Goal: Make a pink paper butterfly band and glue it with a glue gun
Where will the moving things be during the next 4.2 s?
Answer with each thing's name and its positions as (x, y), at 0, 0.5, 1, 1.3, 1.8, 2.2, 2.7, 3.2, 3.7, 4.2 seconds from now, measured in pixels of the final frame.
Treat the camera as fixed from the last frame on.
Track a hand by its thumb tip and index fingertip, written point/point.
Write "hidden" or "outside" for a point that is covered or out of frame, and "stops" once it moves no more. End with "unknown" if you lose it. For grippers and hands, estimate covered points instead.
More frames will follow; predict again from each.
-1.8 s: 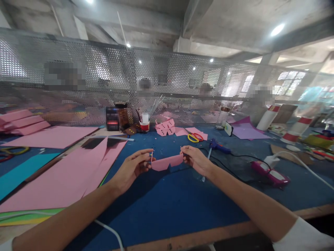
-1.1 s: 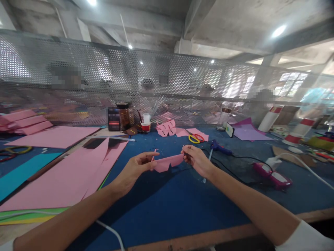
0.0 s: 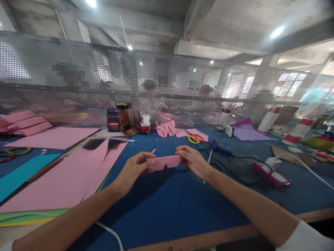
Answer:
notched pink paper band: (165, 162) (160, 158) (152, 152) (150, 152) (144, 148) (137, 146) (137, 147) (143, 152) (145, 154) (145, 155)
blue hot glue gun: (218, 148) (216, 147) (215, 146) (216, 137) (181, 142) (175, 148) (174, 151) (171, 152) (170, 159) (168, 160)
left hand: (156, 160)/(155, 159) (152, 156)/(151, 156) (145, 151)/(144, 151) (142, 152)/(142, 152) (136, 147)/(136, 146) (129, 144)/(129, 144) (130, 146)/(130, 147) (136, 150)/(135, 152) (139, 153)/(137, 155) (140, 153)/(138, 155)
right hand: (180, 151)/(178, 149) (198, 140)/(197, 134) (218, 149)/(220, 145) (218, 142)/(219, 137) (177, 152)/(176, 150) (171, 157)/(170, 158) (170, 160)/(170, 162) (168, 160)/(168, 161) (168, 166)/(171, 168) (167, 168)/(172, 170)

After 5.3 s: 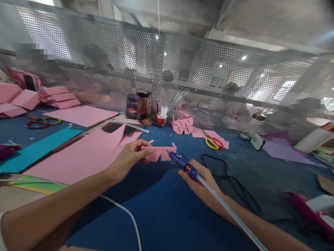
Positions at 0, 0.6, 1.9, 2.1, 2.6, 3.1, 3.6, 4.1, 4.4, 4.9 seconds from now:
notched pink paper band: (160, 153) (159, 153) (157, 148) (152, 141) (146, 136) (146, 137) (147, 138) (149, 142) (154, 148) (155, 149)
blue hot glue gun: (185, 165) (185, 165) (191, 155) (193, 149) (182, 142) (181, 143) (183, 142) (187, 141) (186, 149) (183, 154)
left hand: (155, 150)/(152, 151) (155, 150)/(152, 151) (151, 145)/(149, 148) (146, 139)/(144, 140) (141, 133)/(138, 135) (142, 135)/(138, 136) (142, 137)/(139, 137) (145, 140)/(143, 141) (150, 145)/(147, 147) (151, 145)/(148, 149)
right hand: (182, 172)/(189, 176) (182, 172)/(191, 177) (184, 164)/(183, 168) (186, 156)/(186, 162) (179, 150)/(184, 154) (178, 150)/(184, 154) (180, 149)/(184, 153) (180, 150)/(182, 156) (179, 158)/(180, 160) (177, 162)/(178, 164)

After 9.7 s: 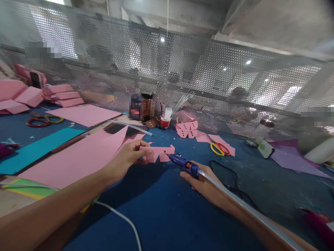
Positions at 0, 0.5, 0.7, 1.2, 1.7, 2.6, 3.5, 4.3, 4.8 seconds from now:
notched pink paper band: (159, 153) (158, 153) (158, 153) (158, 152) (150, 140) (149, 141) (149, 142) (156, 150) (157, 151)
blue hot glue gun: (185, 165) (185, 165) (185, 165) (189, 161) (191, 148) (183, 148) (187, 145) (186, 163) (186, 163)
left hand: (153, 150)/(151, 151) (153, 150)/(151, 152) (152, 150)/(151, 152) (153, 149)/(151, 151) (145, 138)/(141, 139) (143, 140)/(141, 140) (144, 139)/(141, 141) (151, 148)/(149, 149) (153, 147)/(149, 150)
right hand: (182, 173)/(183, 170) (183, 173)/(183, 170) (182, 174)/(183, 170) (181, 171)/(182, 171) (186, 156)/(187, 159) (180, 155)/(185, 160) (183, 153)/(185, 156) (180, 171)/(181, 174) (180, 171)/(181, 174)

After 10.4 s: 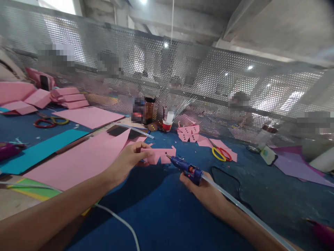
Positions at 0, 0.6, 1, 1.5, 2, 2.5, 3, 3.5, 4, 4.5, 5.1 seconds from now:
right hand: (182, 176)/(183, 179) (181, 176)/(184, 181) (182, 177)/(186, 183) (182, 177)/(188, 183) (182, 177)/(188, 184) (182, 177)/(189, 184) (182, 177)/(190, 184) (183, 177)/(191, 185) (183, 178)/(191, 185) (183, 178)/(191, 184) (183, 178)/(188, 184)

